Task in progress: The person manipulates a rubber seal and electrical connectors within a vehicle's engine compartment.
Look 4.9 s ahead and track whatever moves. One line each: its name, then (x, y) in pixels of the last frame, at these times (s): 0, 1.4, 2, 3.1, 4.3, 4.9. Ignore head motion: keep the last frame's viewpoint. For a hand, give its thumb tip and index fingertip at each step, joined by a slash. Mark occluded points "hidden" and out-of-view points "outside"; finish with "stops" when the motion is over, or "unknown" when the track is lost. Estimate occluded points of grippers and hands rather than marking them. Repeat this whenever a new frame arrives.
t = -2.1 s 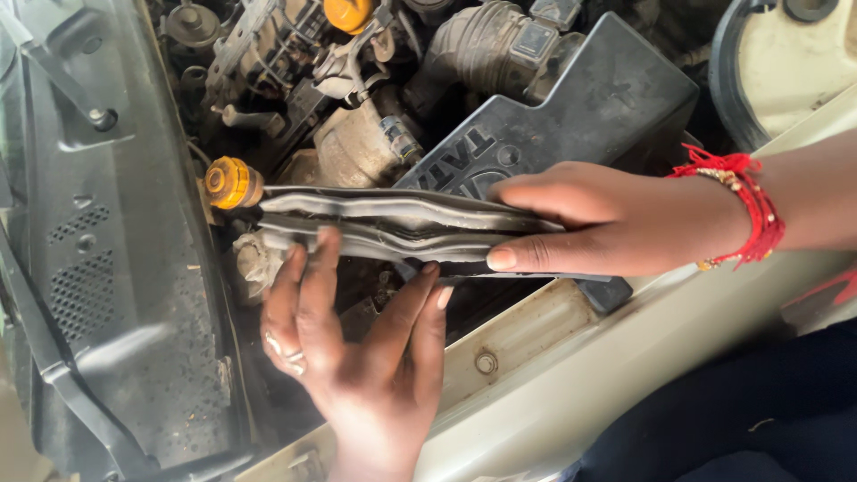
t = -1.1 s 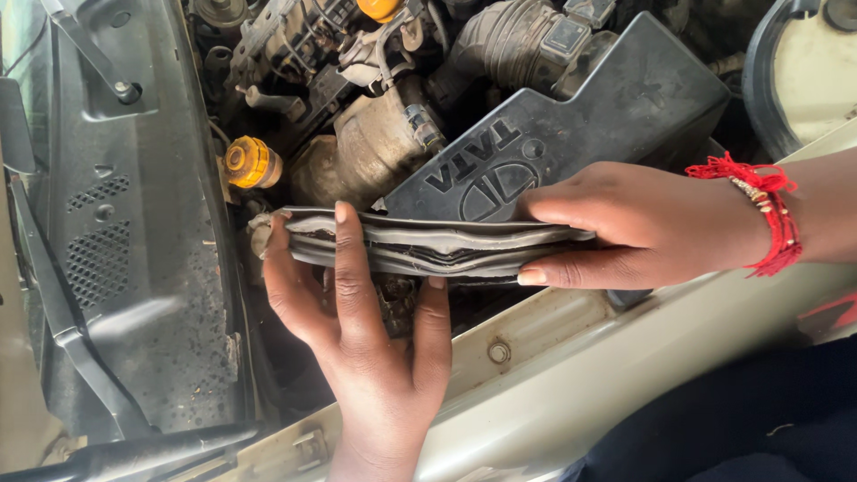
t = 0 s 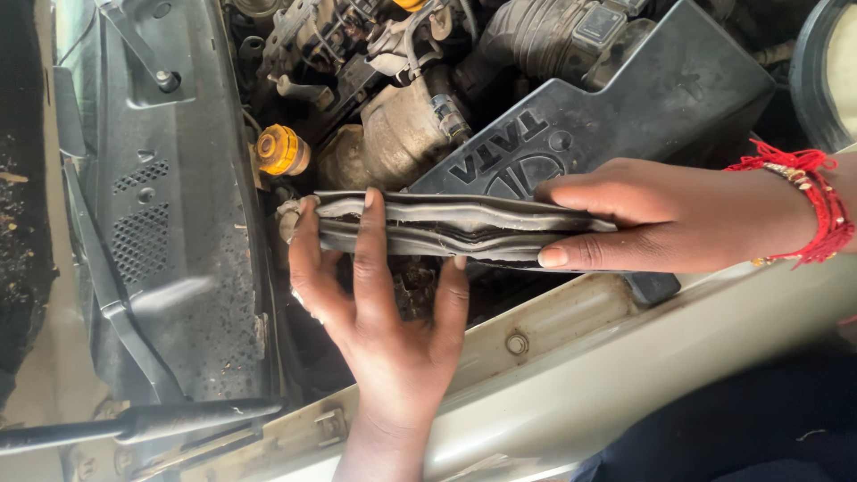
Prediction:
dark grey rubber seal strip: (453, 228) (464, 232) (498, 248) (520, 289) (545, 298) (536, 257)
left hand: (457, 260)/(374, 195) (454, 260)/(363, 191) (445, 277)/(394, 235) (537, 309)/(500, 258) (552, 330)/(541, 283) (549, 312)/(551, 284)
right hand: (556, 270)/(570, 257) (560, 276)/(590, 245) (565, 254)/(582, 240) (578, 277)/(573, 253) (582, 339)/(551, 330) (593, 361)/(591, 335)

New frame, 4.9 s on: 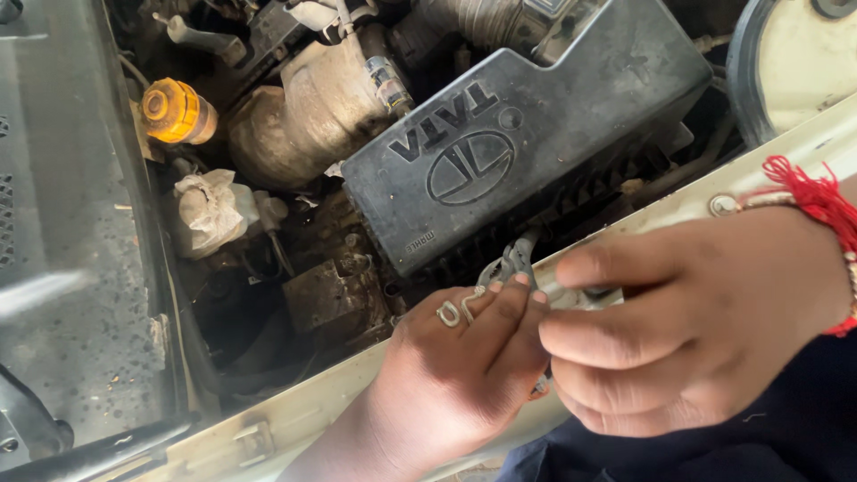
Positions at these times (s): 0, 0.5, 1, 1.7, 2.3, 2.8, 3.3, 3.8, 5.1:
dark grey rubber seal strip: (520, 268) (517, 266) (502, 335) (503, 318) (532, 298) (536, 285) (513, 278) (508, 306) (468, 295)
left hand: (532, 330)/(537, 300) (518, 362)/(543, 323) (524, 348)/(505, 305) (534, 348)/(505, 290) (551, 329)/(520, 272) (553, 320)/(531, 268) (530, 303)/(513, 241) (534, 329)/(503, 287) (390, 350)/(294, 353)
right hand: (588, 392)/(585, 362) (615, 398)/(602, 367) (574, 341)/(525, 320) (572, 310)/(525, 321) (588, 319)/(573, 294) (618, 316)/(609, 295) (579, 308)/(564, 281) (570, 306)/(577, 271) (586, 301)/(566, 262)

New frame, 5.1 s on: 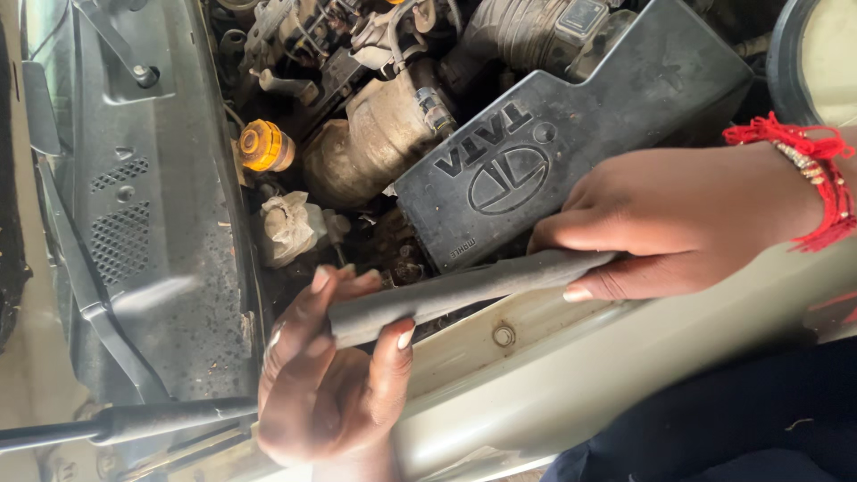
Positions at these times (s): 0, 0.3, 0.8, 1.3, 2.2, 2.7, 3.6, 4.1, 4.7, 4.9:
dark grey rubber seal strip: (471, 287) (473, 287) (475, 281) (485, 262) (485, 272) (486, 268) (486, 265) (484, 265) stops
left hand: (404, 327)/(328, 317) (403, 315)/(338, 311) (414, 310)/(370, 311) (407, 276)/(379, 267) (403, 336)/(396, 329) (402, 340)/(396, 343) (406, 329)/(401, 327) (397, 322)/(394, 317) (406, 306)/(404, 294) (406, 314)/(402, 300)
right hand: (580, 297)/(565, 265) (578, 297)/(579, 265) (575, 294)/(570, 260) (578, 289)/(569, 247) (580, 246)/(562, 214) (583, 240)/(563, 208) (577, 239)/(566, 210) (574, 236)/(561, 209) (577, 251)/(562, 217) (577, 252)/(563, 219)

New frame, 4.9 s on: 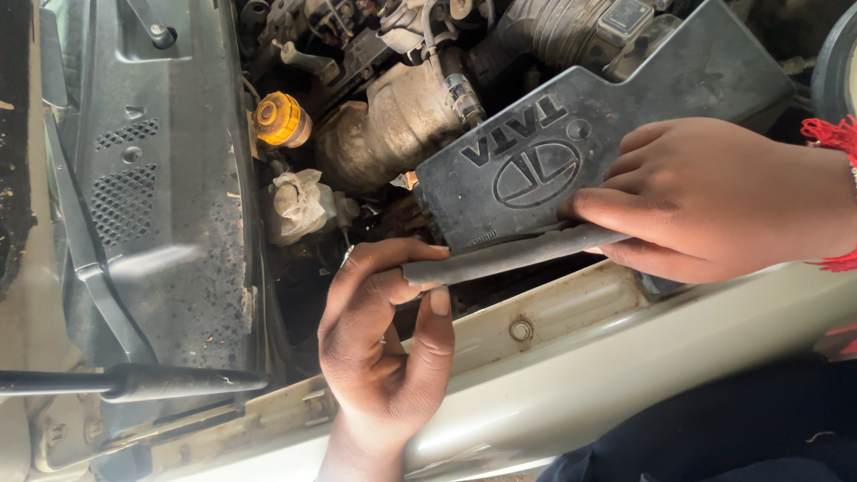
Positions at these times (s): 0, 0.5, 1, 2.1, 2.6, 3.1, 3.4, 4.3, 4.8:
dark grey rubber seal strip: (513, 253) (516, 264) (520, 248) (516, 255) (514, 269) (515, 264) (519, 266) stops
left hand: (440, 295)/(439, 280) (437, 315)/(440, 306) (454, 291)/(451, 274) (446, 297)/(453, 277) (444, 306)/(449, 299) (451, 297)/(449, 288) (456, 301)/(455, 290) (464, 301)/(464, 295) (459, 306)/(465, 296)
right hand: (609, 252)/(598, 217) (613, 253)/(597, 223) (613, 252)/(596, 213) (608, 258)/(595, 224) (609, 264)/(598, 232) (607, 268)/(604, 239) (607, 276)/(604, 245) (612, 273)/(601, 240) (615, 275)/(595, 243)

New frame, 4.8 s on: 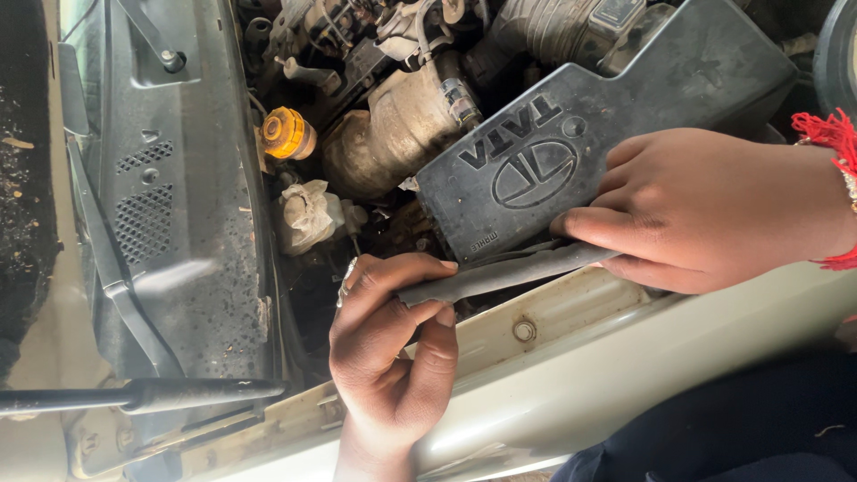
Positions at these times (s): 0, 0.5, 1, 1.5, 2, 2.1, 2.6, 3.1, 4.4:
dark grey rubber seal strip: (509, 270) (508, 270) (506, 273) (510, 274) (507, 277) (509, 276) (508, 252) (495, 267) (562, 292)
left hand: (445, 311)/(449, 301) (446, 309)/(449, 301) (445, 306)/(441, 300) (447, 313)/(452, 298) (478, 315)/(449, 307) (482, 307)/(450, 318) (465, 267)/(459, 276) (462, 278)/(437, 271) (585, 316)/(571, 303)
right hand: (608, 268)/(586, 237) (607, 273)/(592, 239) (605, 277)/(581, 243) (606, 275)/(581, 240) (602, 278)/(594, 245) (600, 281)/(588, 244) (589, 299)/(602, 259) (593, 312)/(605, 267) (595, 317)/(590, 271)

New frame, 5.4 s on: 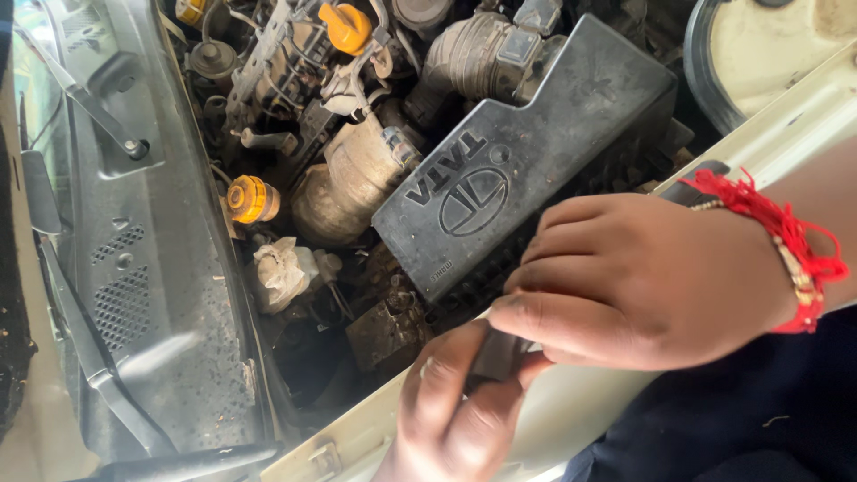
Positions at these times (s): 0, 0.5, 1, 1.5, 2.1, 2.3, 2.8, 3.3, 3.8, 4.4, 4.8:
dark grey rubber seal strip: (498, 353) (504, 282) (560, 298) (540, 316) (522, 323) (538, 301) (495, 294) (486, 148) (531, 192) (540, 188) (547, 189)
left hand: (538, 363)/(512, 379) (506, 339)/(456, 328) (466, 333)/(430, 309) (479, 336)/(460, 335) (497, 331)/(479, 321) (502, 325)/(485, 315) (498, 316)/(462, 300) (531, 132)/(516, 106) (500, 25)/(495, 53) (501, 50)/(500, 70) (502, 52)/(504, 69)
right hand: (540, 371)/(503, 319) (542, 322)/(483, 307) (540, 320)/(478, 302) (532, 340)/(508, 312) (550, 328)/(532, 301) (575, 329)/(540, 298) (571, 301)/(552, 284) (494, 223)/(501, 175) (512, 184)/(511, 107) (511, 178)/(507, 124) (515, 178)/(516, 132)

